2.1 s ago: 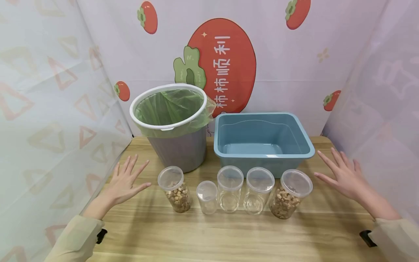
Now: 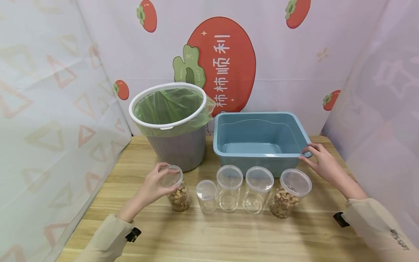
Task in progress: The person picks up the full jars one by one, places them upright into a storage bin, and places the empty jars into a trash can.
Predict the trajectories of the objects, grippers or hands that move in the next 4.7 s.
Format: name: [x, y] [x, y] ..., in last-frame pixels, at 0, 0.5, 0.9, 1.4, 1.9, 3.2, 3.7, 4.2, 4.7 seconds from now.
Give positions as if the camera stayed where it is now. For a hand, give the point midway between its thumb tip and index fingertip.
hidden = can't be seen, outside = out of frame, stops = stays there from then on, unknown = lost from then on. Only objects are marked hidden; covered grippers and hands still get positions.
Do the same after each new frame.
small clear jar of nuts: [175, 189] [174, 180] [174, 169] [181, 153] [197, 134] [234, 128] [234, 137] [233, 140] [231, 145]
left hand: [178, 181] [175, 171] [176, 158] [183, 139] [204, 113] [245, 109] [245, 124] [243, 131] [242, 138]

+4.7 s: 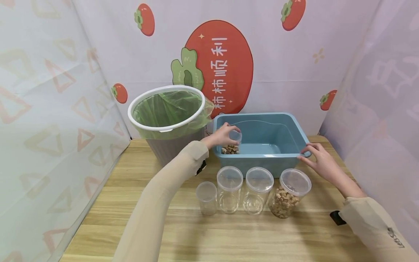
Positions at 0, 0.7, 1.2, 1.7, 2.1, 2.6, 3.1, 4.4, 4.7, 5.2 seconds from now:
large clear jar of nuts: [288, 194] [288, 194] [288, 194] [288, 194] [288, 194] [288, 194] [288, 194] [290, 194] [292, 192] [293, 182]
left hand: [241, 139] [241, 140] [255, 152] [277, 168] [296, 181] [308, 191] [310, 190] [310, 188] [309, 184] [307, 167]

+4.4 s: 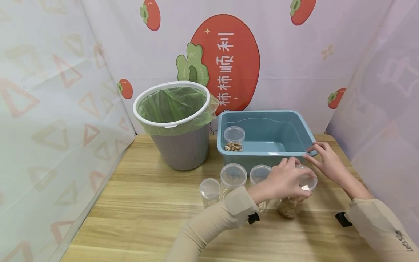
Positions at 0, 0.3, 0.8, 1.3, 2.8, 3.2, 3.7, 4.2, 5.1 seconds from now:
large clear jar of nuts: [295, 194] [297, 192] [298, 181] [296, 157] [263, 131] [262, 136] [257, 142] [258, 146] [256, 147]
left hand: [316, 188] [315, 184] [314, 167] [313, 136] [278, 112] [276, 123] [270, 136] [269, 145] [262, 142]

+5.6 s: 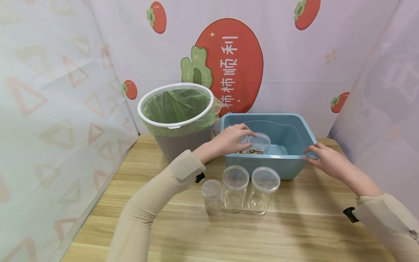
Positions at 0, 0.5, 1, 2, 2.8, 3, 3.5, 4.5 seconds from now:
wide empty clear jar: [263, 191] [263, 191] [263, 191] [263, 191] [262, 191] [263, 190] [269, 183] [281, 146]
left hand: [255, 142] [227, 136] [190, 129] [160, 126] stops
right hand: [307, 158] [290, 164] [281, 173] [267, 181] [263, 185] [263, 185] [271, 174] [297, 130]

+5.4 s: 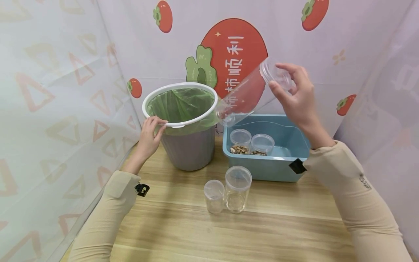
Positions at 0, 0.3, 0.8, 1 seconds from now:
wide empty clear jar: [251, 95] [238, 84] [217, 78] [211, 80]
right hand: [274, 72] [259, 62] [233, 55] [224, 57]

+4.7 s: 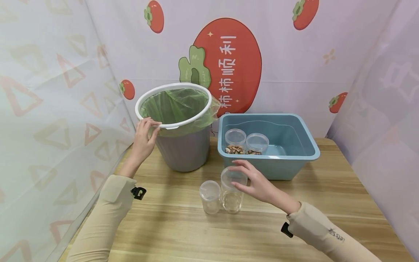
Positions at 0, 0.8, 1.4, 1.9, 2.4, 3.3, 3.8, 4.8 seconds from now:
tall empty clear jar: [233, 189] [233, 190] [235, 186] [238, 177] [238, 160] [231, 124] [223, 103] [200, 83]
right hand: [231, 179] [232, 186] [235, 181] [238, 170] [243, 152] [245, 109] [238, 84] [207, 63]

